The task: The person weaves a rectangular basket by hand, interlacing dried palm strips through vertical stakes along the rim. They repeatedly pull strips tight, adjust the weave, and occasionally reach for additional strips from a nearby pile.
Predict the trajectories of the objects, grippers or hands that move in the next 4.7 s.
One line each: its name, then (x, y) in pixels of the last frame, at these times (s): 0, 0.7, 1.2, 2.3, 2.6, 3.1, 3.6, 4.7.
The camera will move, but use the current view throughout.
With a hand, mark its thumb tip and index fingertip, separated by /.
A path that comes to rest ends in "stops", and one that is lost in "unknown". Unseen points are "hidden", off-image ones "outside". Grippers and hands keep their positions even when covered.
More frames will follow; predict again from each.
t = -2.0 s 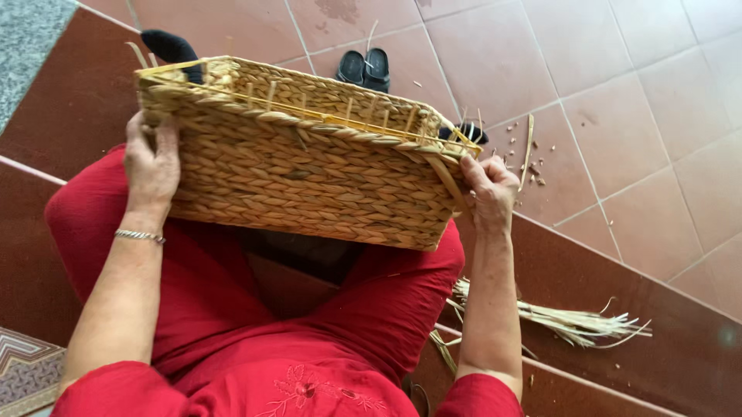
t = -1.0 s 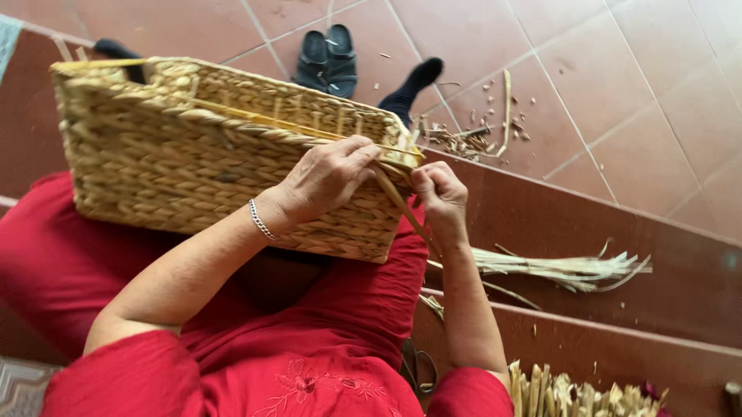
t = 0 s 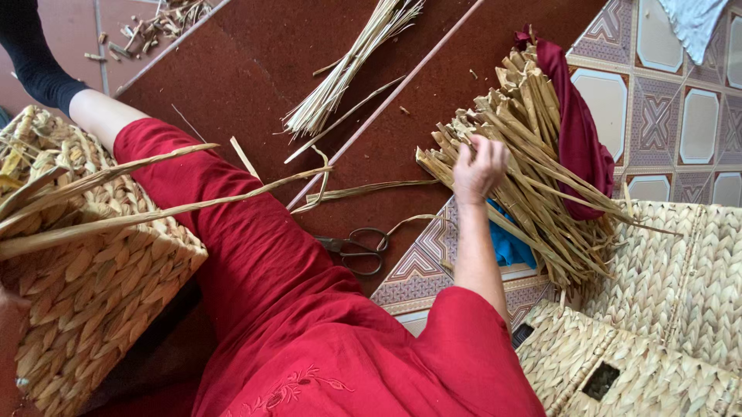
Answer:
rectangular woven basket: (78, 250) (87, 258) (85, 256) outside outside outside outside outside
dried palm strip: hidden hidden (488, 207) (277, 111) (134, 111) (117, 92) (154, 88) (133, 146)
right hand: (462, 141)/(466, 139) (454, 153)/(456, 148) (440, 152)/(446, 155) (219, 113)/(220, 107) (27, 163)/(23, 154) (5, 165)/(30, 151) (80, 171)/(65, 144) (15, 124)/(41, 102)

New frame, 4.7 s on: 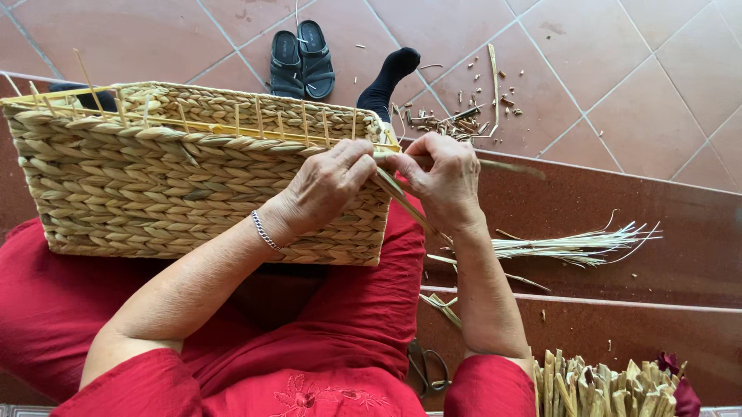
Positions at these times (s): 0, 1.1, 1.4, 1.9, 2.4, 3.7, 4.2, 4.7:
dried palm strip: (420, 218) (507, 224) (490, 184) (419, 247) (406, 245) stops
left hand: (366, 174)/(373, 162) (371, 183)/(390, 157) (383, 163)/(387, 151) (382, 158)/(383, 148) (372, 178)/(380, 150) (374, 142)/(374, 119) (342, 169)/(357, 142) (221, 156)/(224, 135)
right hand: (391, 159)/(409, 161) (441, 202)/(439, 187) (428, 187)/(433, 183) (398, 173)/(400, 167) (396, 159)/(400, 152) (389, 156)/(391, 146) (397, 150)/(410, 158) (404, 153)/(407, 142)

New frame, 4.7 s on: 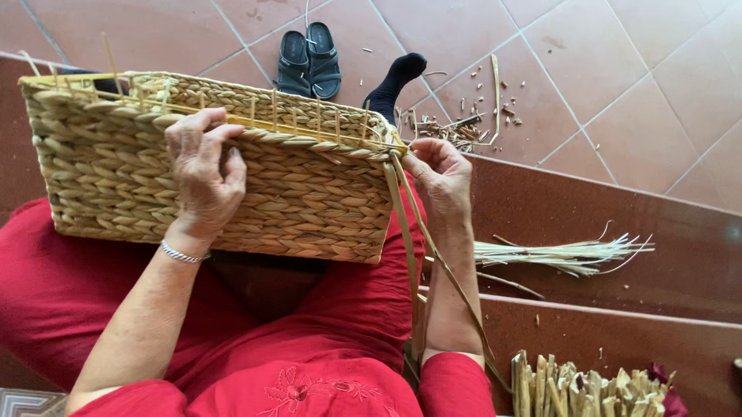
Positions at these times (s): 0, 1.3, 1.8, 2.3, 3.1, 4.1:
rectangular woven basket: (218, 170) (216, 171) (219, 170) (218, 169) (220, 168) (282, 152)
dried palm strip: (408, 243) (408, 243) (408, 243) (421, 204) (423, 179) (257, 118)
left hand: (231, 150)/(236, 130) (239, 152)/(241, 124) (318, 161)/(332, 146) (378, 153)/(400, 129) (404, 136)/(399, 128) (111, 90)/(95, 76)
right hand: (409, 157)/(413, 147) (441, 173)/(433, 168) (517, 188)/(507, 181) (413, 211)/(409, 202) (422, 149)/(404, 161) (398, 208)/(415, 195)

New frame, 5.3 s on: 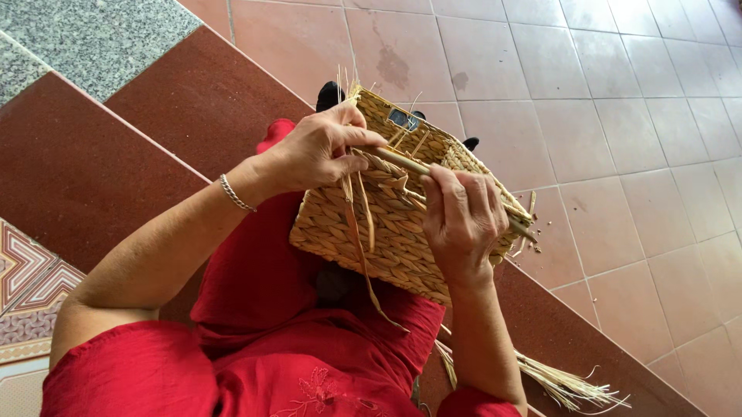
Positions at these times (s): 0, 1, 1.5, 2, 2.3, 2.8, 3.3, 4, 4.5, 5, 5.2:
rectangular woven basket: (406, 199) (408, 195) (407, 199) (409, 197) (406, 196) (409, 196) (409, 195) hidden hidden (373, 222) (403, 217)
dried palm strip: (423, 170) (402, 176) (394, 178) (395, 176) (394, 172) (413, 232) (410, 238) hidden hidden (372, 252) (402, 253)
dried palm strip: hidden hidden hidden hidden hidden hidden hidden hidden outside outside (498, 355)
left hand: (366, 166)/(380, 145) (364, 145)/(357, 145) (378, 138)/(375, 127) (376, 151)/(402, 154) (359, 178)/(403, 163) (388, 168)/(397, 152) (380, 160)/(373, 159) unknown
right hand: (425, 175)/(437, 168) (399, 183)/(416, 191) (381, 194)/(403, 193) (372, 197)/(381, 185) (404, 183)/(407, 172) (417, 166)/(421, 157) (400, 176)/(418, 189) (479, 353)/(495, 356) outside (480, 371)/(486, 361) (487, 332)/(491, 322)

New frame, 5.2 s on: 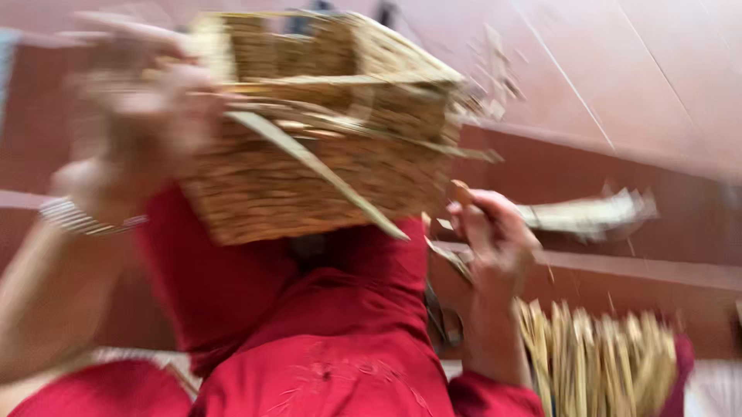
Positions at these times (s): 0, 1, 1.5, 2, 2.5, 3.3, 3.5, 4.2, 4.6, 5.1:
rectangular woven basket: (319, 127) (302, 106) (321, 113) (308, 106) (298, 101) (302, 103) (310, 109) (304, 108) (309, 105) (308, 103)
dried palm strip: (487, 226) (415, 118) (416, 117) (363, 110) (394, 126) (390, 123) (396, 127) (405, 141) (406, 143) (440, 147)
left hand: (230, 118)/(214, 97) (253, 92)/(248, 99) (269, 68)/(272, 38) (275, 79)/(291, 23) (279, 82)/(294, 31) (284, 82)/(316, 71) (280, 73)/(299, 73) (299, 27)/(267, 50) (323, 85)/(320, 91) (334, 89)/(347, 90)
right hand: (468, 207)/(469, 196) (284, 96)/(287, 89) (355, 171)/(362, 155) (333, 95)/(343, 86) (278, 98)/(279, 87) (275, 100)/(275, 77) (289, 95)/(293, 73) (291, 113)/(273, 93) (303, 118)/(283, 109) (349, 94)/(353, 85)

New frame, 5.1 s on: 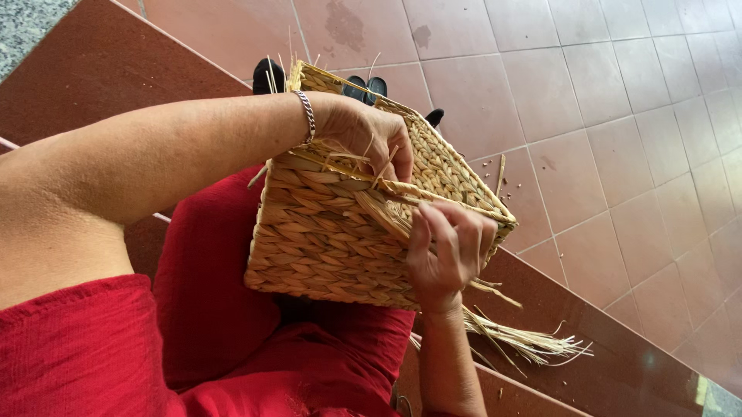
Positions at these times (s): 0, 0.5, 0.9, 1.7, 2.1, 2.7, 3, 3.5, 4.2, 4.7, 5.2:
dried palm strip: (478, 286) (471, 293) (461, 298) (458, 297) (459, 297) hidden hidden hidden hidden (464, 277) (481, 272)
left hand: (395, 192)/(401, 193) (418, 114)/(423, 125) (371, 188)/(362, 183) (358, 151)/(352, 158) (369, 161)/(352, 166) (381, 179)/(366, 186) (378, 201)/(370, 198) (377, 182)/(395, 170) (378, 175)/(378, 172) (378, 171)/(378, 170) (383, 182)/(383, 177)
right hand: (412, 209)/(421, 206) (404, 212)/(411, 210) (397, 217)/(405, 219) (399, 212)/(407, 218) (397, 210)/(405, 216) (397, 212)/(404, 212) (397, 213)/(403, 212) (415, 195)/(420, 200) (386, 224)/(414, 209) (388, 206)/(395, 200) (397, 192)/(417, 206)

